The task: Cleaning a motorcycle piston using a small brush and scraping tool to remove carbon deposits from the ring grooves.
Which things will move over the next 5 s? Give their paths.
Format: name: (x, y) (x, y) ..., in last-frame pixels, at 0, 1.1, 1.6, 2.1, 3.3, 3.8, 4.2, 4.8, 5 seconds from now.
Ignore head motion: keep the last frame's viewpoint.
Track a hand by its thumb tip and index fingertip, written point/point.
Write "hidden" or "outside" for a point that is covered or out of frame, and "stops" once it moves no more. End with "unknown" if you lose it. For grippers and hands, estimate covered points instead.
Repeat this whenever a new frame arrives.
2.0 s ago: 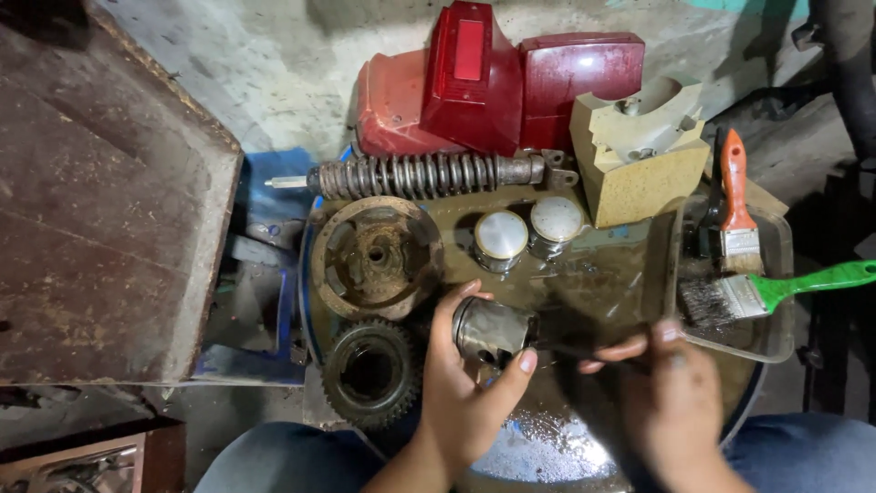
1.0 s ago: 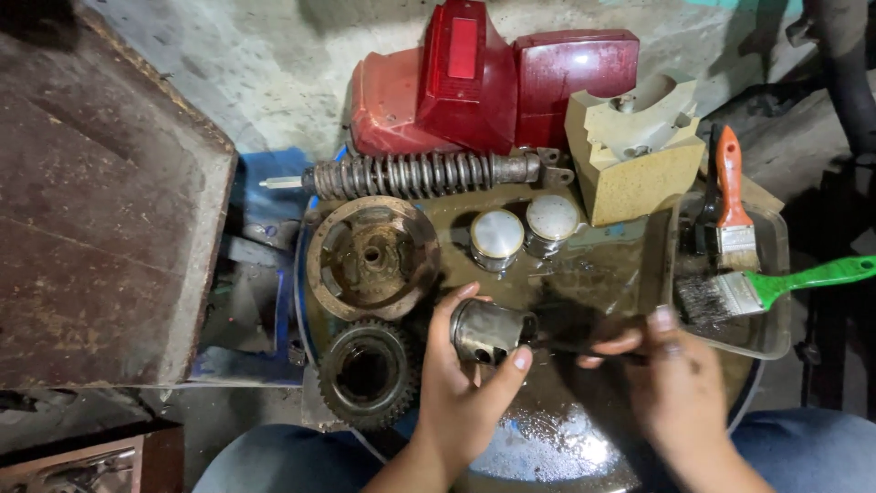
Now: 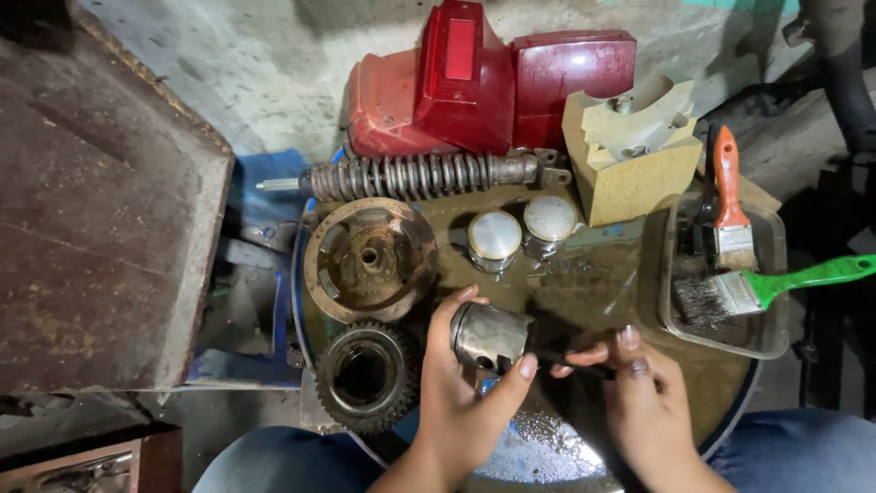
small thin black brush: (569, 363) (572, 358) (566, 356) (596, 354) (595, 354) (574, 357) (570, 356) stops
right hand: (628, 335)/(570, 363) (629, 328)/(573, 360) (619, 338)/(566, 361) (678, 314)/(616, 358) (673, 325)/(613, 356) (638, 326)/(585, 363) (638, 328)/(582, 362) (636, 324)/(579, 357) (632, 324)/(574, 358)

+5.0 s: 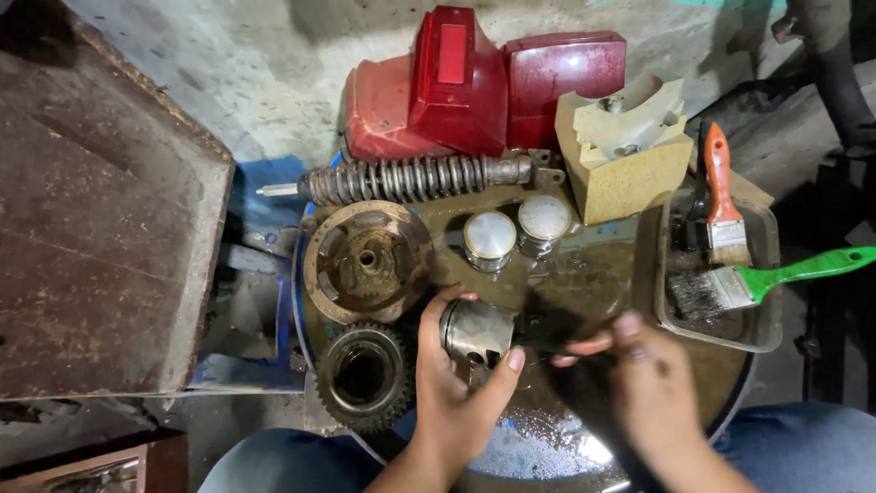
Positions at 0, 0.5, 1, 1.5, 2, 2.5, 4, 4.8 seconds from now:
metal motorcycle piston: (479, 333) (479, 333) (476, 329) (478, 328) (483, 334) (484, 335) (498, 356) (492, 348)
small thin black brush: (561, 349) (550, 353) (564, 349) (582, 344) (558, 351) (563, 348) (578, 362) (575, 355)
left hand: (514, 352)/(470, 296) (512, 351)/(468, 297) (507, 346)/(462, 290) (505, 342)/(465, 288) (515, 354)/(469, 293) (519, 356)/(472, 297) (539, 389)/(477, 315) (532, 383)/(473, 306)
right hand: (624, 318)/(569, 353) (607, 331)/(555, 358) (633, 324)/(579, 355) (652, 320)/(600, 349) (610, 328)/(565, 356) (620, 316)/(565, 350) (607, 343)/(594, 343) (628, 310)/(578, 351)

